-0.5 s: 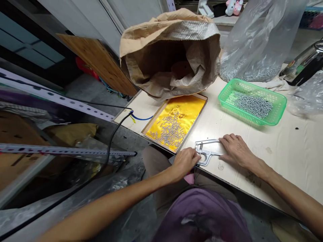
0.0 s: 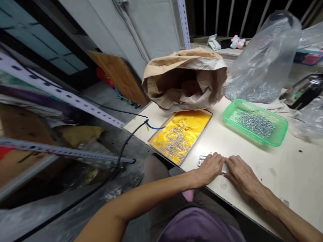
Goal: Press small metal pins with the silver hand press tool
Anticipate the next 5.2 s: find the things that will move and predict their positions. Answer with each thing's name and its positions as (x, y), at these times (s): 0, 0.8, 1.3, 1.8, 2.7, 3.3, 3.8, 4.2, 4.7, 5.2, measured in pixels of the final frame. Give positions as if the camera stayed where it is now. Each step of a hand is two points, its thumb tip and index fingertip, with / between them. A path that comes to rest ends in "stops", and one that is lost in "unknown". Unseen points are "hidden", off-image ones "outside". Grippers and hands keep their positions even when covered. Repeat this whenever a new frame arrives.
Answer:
silver hand press tool: (209, 163) (214, 160) (212, 161) (210, 160) (216, 161) (217, 162) (217, 166) (217, 166) (219, 169) (215, 162)
small metal pin: hidden hidden hidden hidden (208, 162) (209, 166) (209, 170) (209, 171) hidden hidden
left hand: (220, 170)/(222, 163) (225, 172)/(227, 171) (220, 194)/(222, 193) (183, 125)/(182, 126) (208, 162)/(207, 164) (208, 168)/(209, 170) (209, 173)/(209, 175) (208, 173)/(207, 178) (227, 170)/(231, 157) (227, 163)/(230, 156)
right hand: (225, 170)/(223, 165) (231, 149)/(231, 150) (204, 158)/(204, 162) (246, 120)/(248, 120) (231, 167)/(228, 170) (232, 167)/(228, 170) (227, 173)/(224, 146) (228, 171)/(227, 153) (229, 172)/(228, 160) (230, 163)/(230, 166)

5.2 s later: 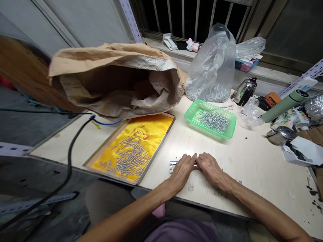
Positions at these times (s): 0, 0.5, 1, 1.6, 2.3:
silver hand press tool: (182, 166) (185, 169) (179, 168) (177, 172) (181, 170)
left hand: (195, 163)/(197, 156) (203, 182)/(203, 172) (165, 194)/(171, 189) (140, 138)/(141, 140) (172, 175)/(171, 175)
right hand: (196, 163)/(197, 165) (196, 149)/(197, 150) (171, 175)/(170, 178) (202, 137)/(200, 132) (191, 176)/(188, 175)

